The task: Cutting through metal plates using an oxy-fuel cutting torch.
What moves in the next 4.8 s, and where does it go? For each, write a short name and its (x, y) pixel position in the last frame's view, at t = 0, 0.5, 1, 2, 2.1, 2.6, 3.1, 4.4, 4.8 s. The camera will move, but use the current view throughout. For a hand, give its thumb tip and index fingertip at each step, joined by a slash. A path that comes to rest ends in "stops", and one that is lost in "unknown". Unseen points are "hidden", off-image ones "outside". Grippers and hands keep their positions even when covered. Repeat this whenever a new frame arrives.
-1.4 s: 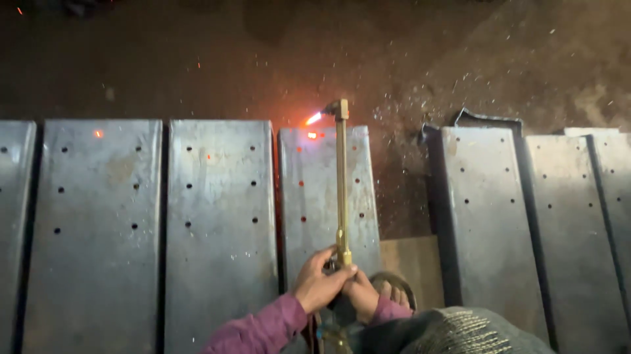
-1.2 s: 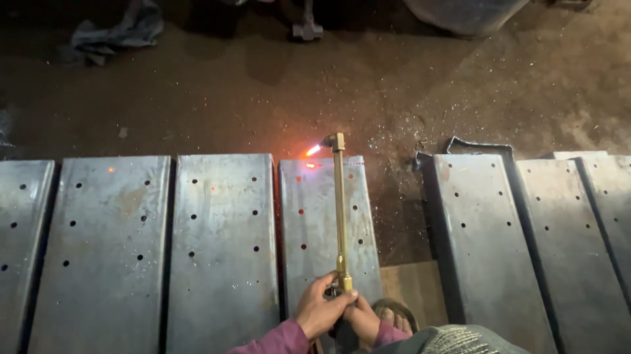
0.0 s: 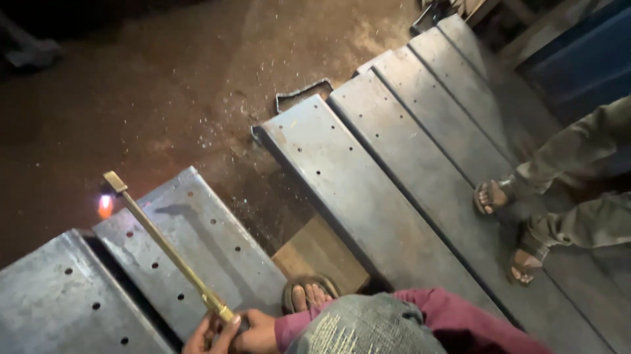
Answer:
brass oxy-fuel cutting torch: (181, 266) (194, 265) (189, 265) (194, 272) (191, 272) (192, 274) (193, 274) (188, 279) (188, 280)
right hand: (235, 343)/(239, 318) (251, 341)/(248, 320) (265, 301)/(262, 286) (231, 330)/(225, 324) (231, 331)/(224, 323) (229, 332)/(223, 326) (232, 328)/(225, 321) (227, 336)/(222, 334) (224, 336)/(218, 333)

